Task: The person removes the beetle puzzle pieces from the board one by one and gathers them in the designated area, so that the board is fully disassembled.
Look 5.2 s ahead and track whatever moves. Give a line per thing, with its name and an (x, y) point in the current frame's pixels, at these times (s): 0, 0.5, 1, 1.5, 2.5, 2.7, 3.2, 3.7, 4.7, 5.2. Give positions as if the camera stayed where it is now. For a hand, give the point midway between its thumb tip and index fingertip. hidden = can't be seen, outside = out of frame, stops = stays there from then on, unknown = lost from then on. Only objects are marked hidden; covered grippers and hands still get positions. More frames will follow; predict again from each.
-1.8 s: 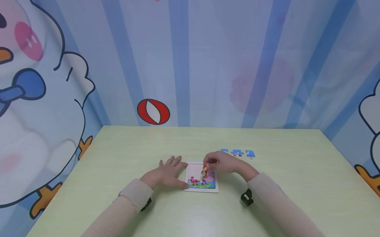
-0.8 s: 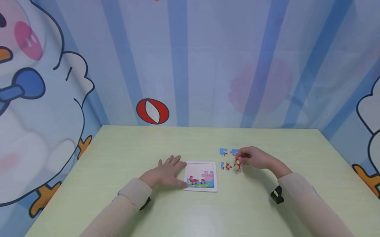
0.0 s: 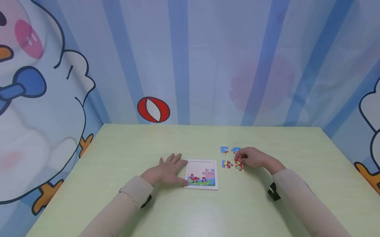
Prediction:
pink puzzle piece: (209, 173) (209, 173) (209, 173) (208, 172) (208, 173) (208, 173) (208, 172) (209, 173) (227, 164) (249, 164)
right hand: (234, 157) (232, 152) (213, 158) (204, 168) (204, 171) (204, 170) (205, 169) (206, 168) (223, 160) (243, 159)

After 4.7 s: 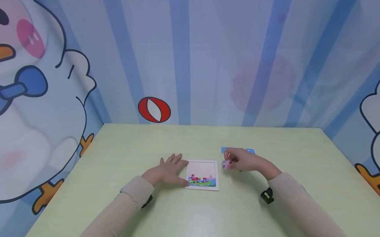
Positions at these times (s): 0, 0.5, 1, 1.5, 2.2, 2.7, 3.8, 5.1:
pink puzzle piece: (228, 165) (250, 165) (254, 165) stops
right hand: (224, 161) (244, 160) (246, 161) (245, 161) (235, 153) (212, 158) (192, 176) (192, 178)

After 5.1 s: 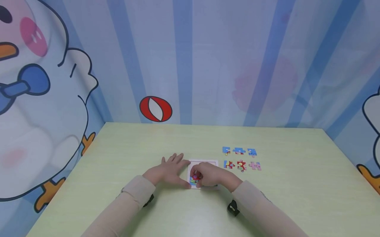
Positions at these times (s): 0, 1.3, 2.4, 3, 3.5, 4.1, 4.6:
red, green and blue corner puzzle piece: (194, 180) (195, 178) (225, 177) (230, 180) (231, 180) (231, 183) (231, 183)
right hand: (194, 177) (194, 172) (223, 170) (226, 173) (226, 172) (222, 166) (207, 169)

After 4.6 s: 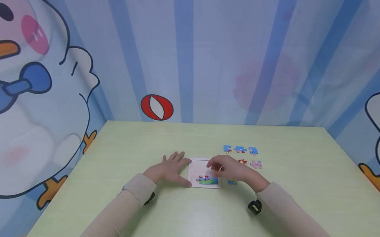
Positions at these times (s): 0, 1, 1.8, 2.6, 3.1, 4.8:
green multicolored edge puzzle piece: (204, 180) (203, 180) (203, 179) (203, 180) (209, 176) (246, 181)
right hand: (208, 167) (201, 175) (202, 176) (202, 173) (208, 167) (242, 173)

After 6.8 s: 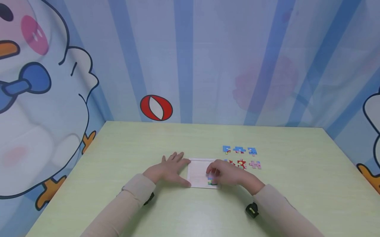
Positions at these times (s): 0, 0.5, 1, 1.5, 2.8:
blue, green and pink corner puzzle piece: (211, 180) (211, 180) (212, 180) (212, 179) (256, 178)
right hand: (208, 174) (209, 177) (208, 176) (209, 173) (248, 171)

